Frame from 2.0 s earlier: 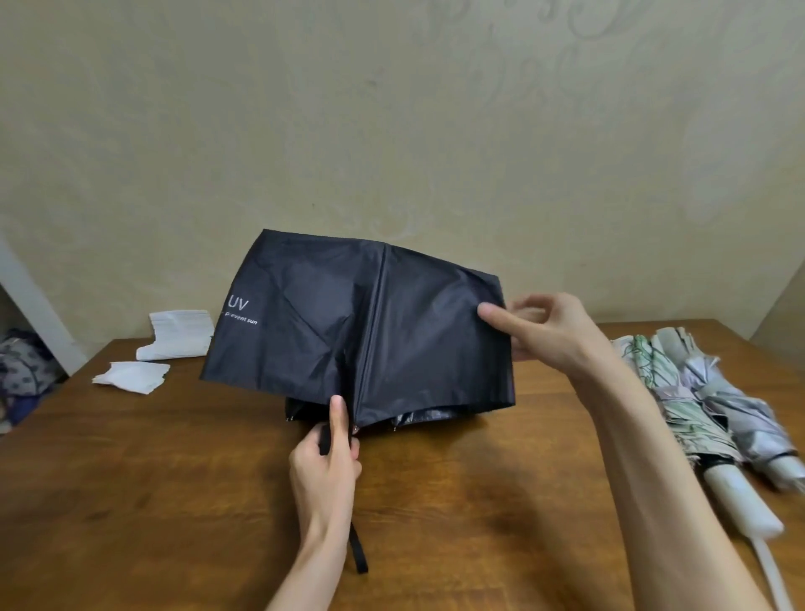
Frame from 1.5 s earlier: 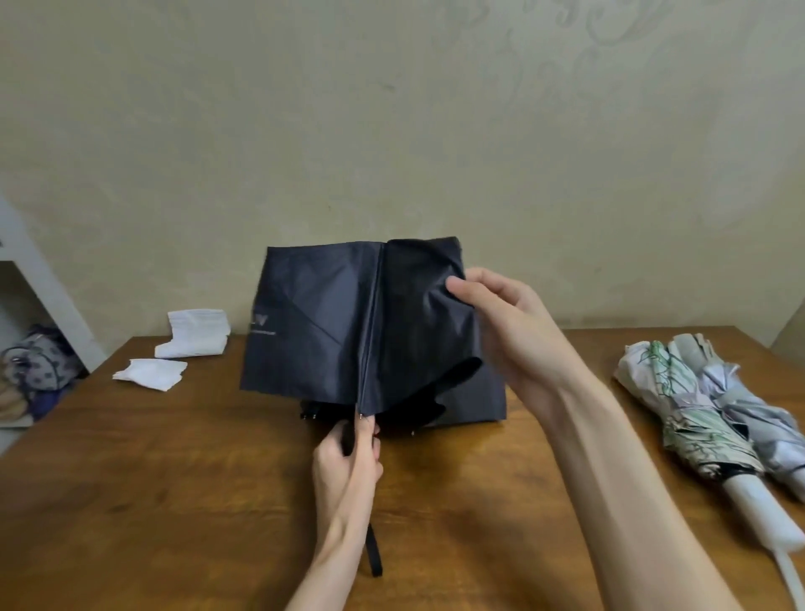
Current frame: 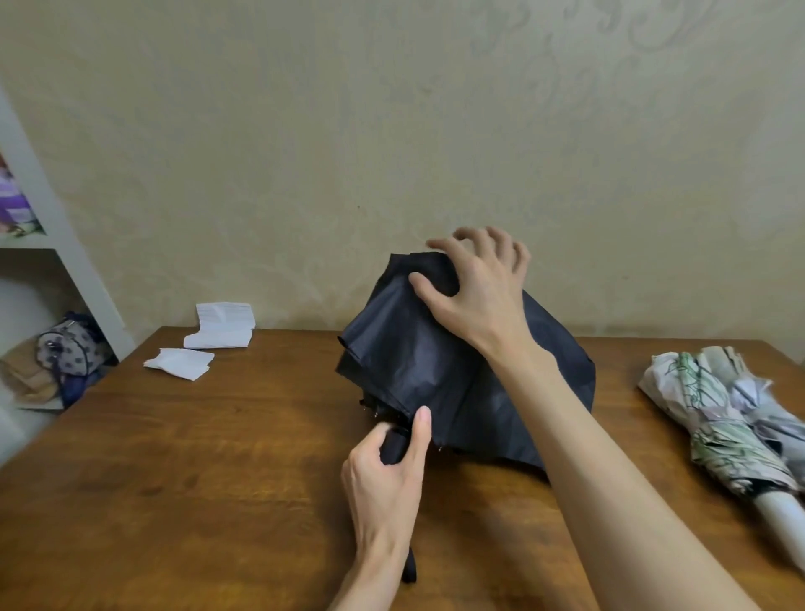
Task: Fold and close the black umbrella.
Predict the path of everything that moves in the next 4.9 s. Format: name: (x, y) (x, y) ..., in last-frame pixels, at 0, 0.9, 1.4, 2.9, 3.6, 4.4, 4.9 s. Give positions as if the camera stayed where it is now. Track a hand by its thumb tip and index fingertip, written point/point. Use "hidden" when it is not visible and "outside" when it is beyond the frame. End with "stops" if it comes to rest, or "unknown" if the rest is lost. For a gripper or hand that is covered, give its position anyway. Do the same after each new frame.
black folding umbrella: (434, 359) (432, 358) (447, 370) (412, 344) (403, 340) (396, 334) (440, 352)
left hand: (424, 415)/(418, 459) (418, 407)/(426, 459) (463, 430)/(434, 475) (383, 394)/(384, 443) (385, 396)/(386, 449) (382, 395)/(382, 446) (438, 422)/(428, 436)
right hand: (419, 272)/(433, 248) (408, 265)/(432, 251) (399, 266)/(413, 264) (541, 310)/(548, 324) (531, 325)/(537, 333) (509, 317)/(498, 325) (429, 322)/(411, 288)

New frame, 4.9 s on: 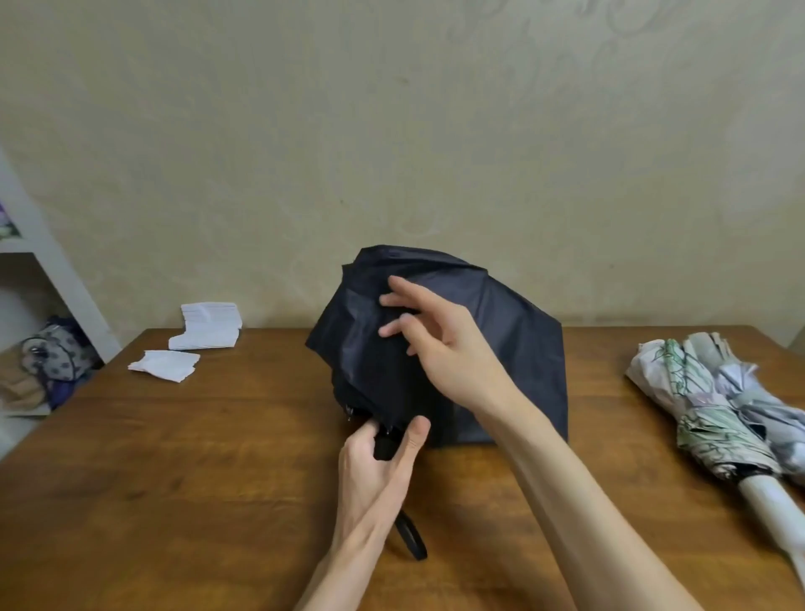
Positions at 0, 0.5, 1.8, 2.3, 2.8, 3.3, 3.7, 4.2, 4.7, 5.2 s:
black folding umbrella: (421, 346) (423, 359) (389, 334) (393, 342) (412, 352) (411, 354) (398, 336) (386, 326) (365, 322) (379, 329)
left hand: (418, 417)/(412, 431) (421, 414)/(418, 455) (363, 390)/(370, 439) (407, 415)/(395, 426) (399, 400)/(407, 444) (413, 407)/(402, 457) (385, 395)/(380, 445) (360, 387)/(363, 439) (345, 384)/(355, 435) (360, 388)/(357, 441)
right hand: (410, 317)/(391, 282) (411, 267)/(426, 261) (524, 307)/(515, 279) (446, 283)/(459, 300) (412, 290)/(405, 265) (402, 274)/(413, 249) (487, 315)/(498, 266) (500, 322)/(505, 299) (473, 345)/(471, 334) (512, 295)/(499, 297)

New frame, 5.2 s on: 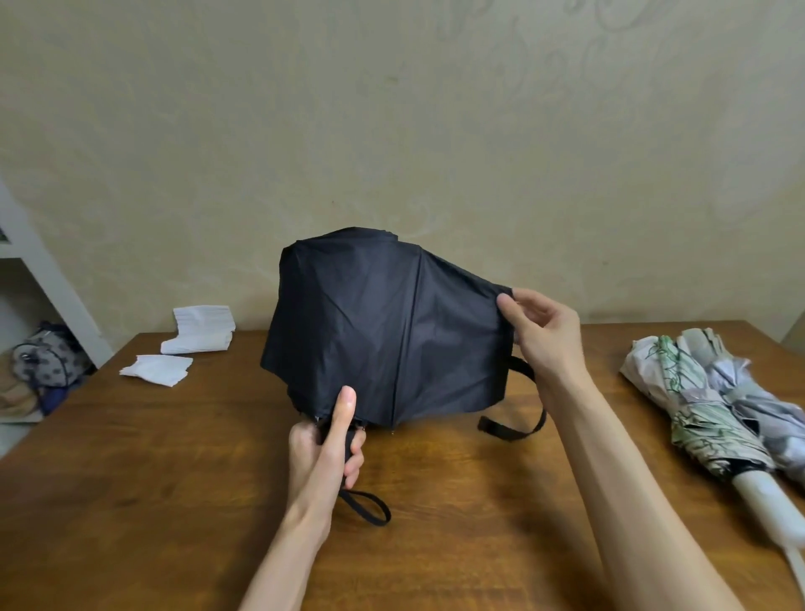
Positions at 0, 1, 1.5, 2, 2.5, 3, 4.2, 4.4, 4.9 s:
black folding umbrella: (371, 330) (374, 341) (374, 343) (373, 344) (368, 341) (362, 335) (418, 365) (418, 371) (395, 353)
left hand: (353, 390)/(351, 443) (355, 395)/(346, 441) (359, 397)/(349, 441) (353, 393)/(345, 435) (351, 393)/(344, 434) (348, 392)/(342, 439) (433, 442)/(411, 442) (426, 435)/(405, 462) (411, 412)/(399, 447)
right hand: (504, 293)/(492, 296) (470, 351)/(467, 340) (462, 346)/(477, 347) (495, 302)/(487, 307) (483, 320)/(489, 309) (470, 339)/(466, 342) (363, 348)/(378, 327) (370, 343)/(391, 323) (422, 314)/(495, 281)

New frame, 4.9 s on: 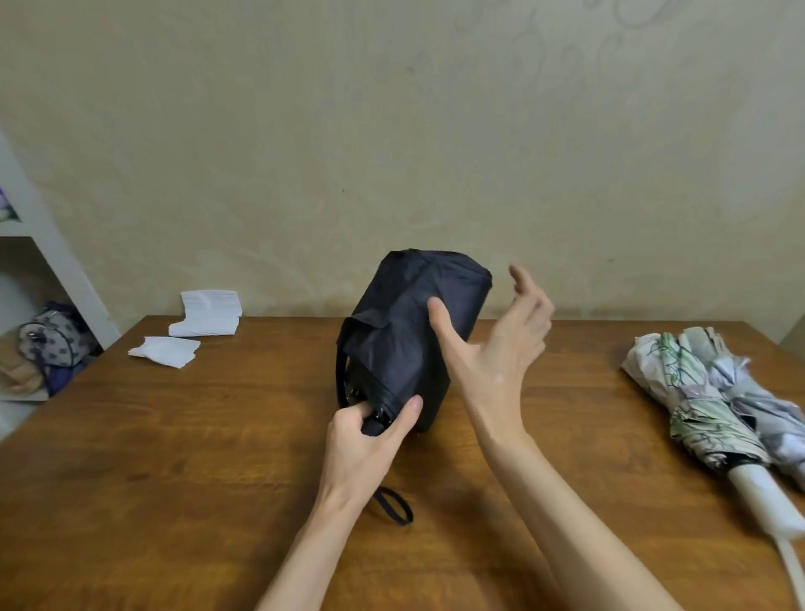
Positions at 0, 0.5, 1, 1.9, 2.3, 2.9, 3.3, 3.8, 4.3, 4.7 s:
black folding umbrella: (405, 340) (416, 333) (413, 325) (386, 338) (362, 335) (359, 320) (367, 321) (402, 336) (423, 342) (429, 342)
left hand: (418, 398)/(406, 431) (443, 417)/(439, 417) (411, 385)/(393, 432) (413, 370)/(401, 373) (369, 350)/(367, 358) (389, 341)/(369, 344) (389, 340)/(360, 323) (419, 368)/(386, 336) (438, 384)/(408, 345) (452, 382)/(425, 363)
right hand: (432, 302)/(504, 272) (396, 340)/(432, 316) (403, 333)/(422, 315) (403, 319)/(403, 318) (402, 411)/(419, 385) (391, 415)/(399, 395) (402, 406)/(398, 400) (405, 331)/(426, 337) (417, 330)/(458, 317) (428, 326)/(457, 315)

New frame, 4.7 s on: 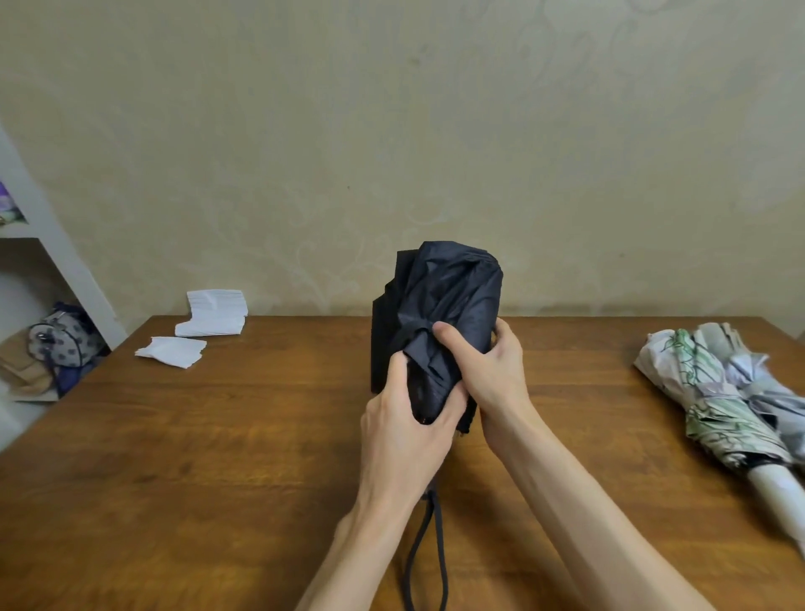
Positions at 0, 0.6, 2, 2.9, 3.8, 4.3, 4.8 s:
black folding umbrella: (438, 340) (428, 333) (372, 323) (372, 318) (391, 322) (383, 333) (379, 338)
left hand: (463, 381)/(434, 362) (450, 313)/(390, 276) (395, 310)/(317, 288) (394, 297)/(328, 276) (393, 302)/(362, 278) (378, 306)/(373, 293) (376, 309)/(385, 296)
right hand: (437, 324)/(466, 313) (427, 321)/(428, 303) (415, 411)/(431, 395) (419, 397)/(436, 395) (441, 395)/(467, 414) (450, 378)/(462, 398) (450, 383)/(462, 400)

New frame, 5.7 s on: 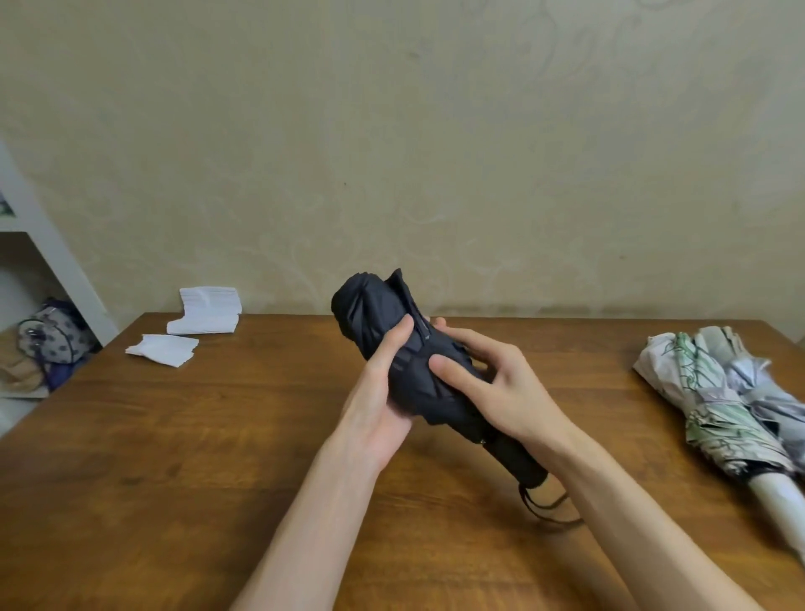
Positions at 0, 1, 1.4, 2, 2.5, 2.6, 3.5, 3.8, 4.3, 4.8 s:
black folding umbrella: (421, 365) (399, 358) (400, 358) (386, 365) (404, 351) (416, 348) (418, 356) (420, 353) (437, 341) (431, 344)
left hand: (414, 322)/(431, 324) (417, 328)/(402, 329) (421, 329)/(407, 326) (401, 332)/(393, 341) (404, 353)/(415, 330) (416, 359)/(412, 327) (453, 378)/(430, 363) (449, 382)/(444, 379) (443, 358)/(431, 325) (438, 352)/(424, 332)
right hand: (437, 359)/(426, 329) (413, 401)/(416, 335) (436, 371)/(435, 353) (406, 390)/(394, 384) (420, 378)/(420, 354) (435, 360)/(439, 340) (469, 318)/(467, 339) (461, 315)/(457, 332) (464, 321)/(466, 340) (477, 313)/(471, 331)

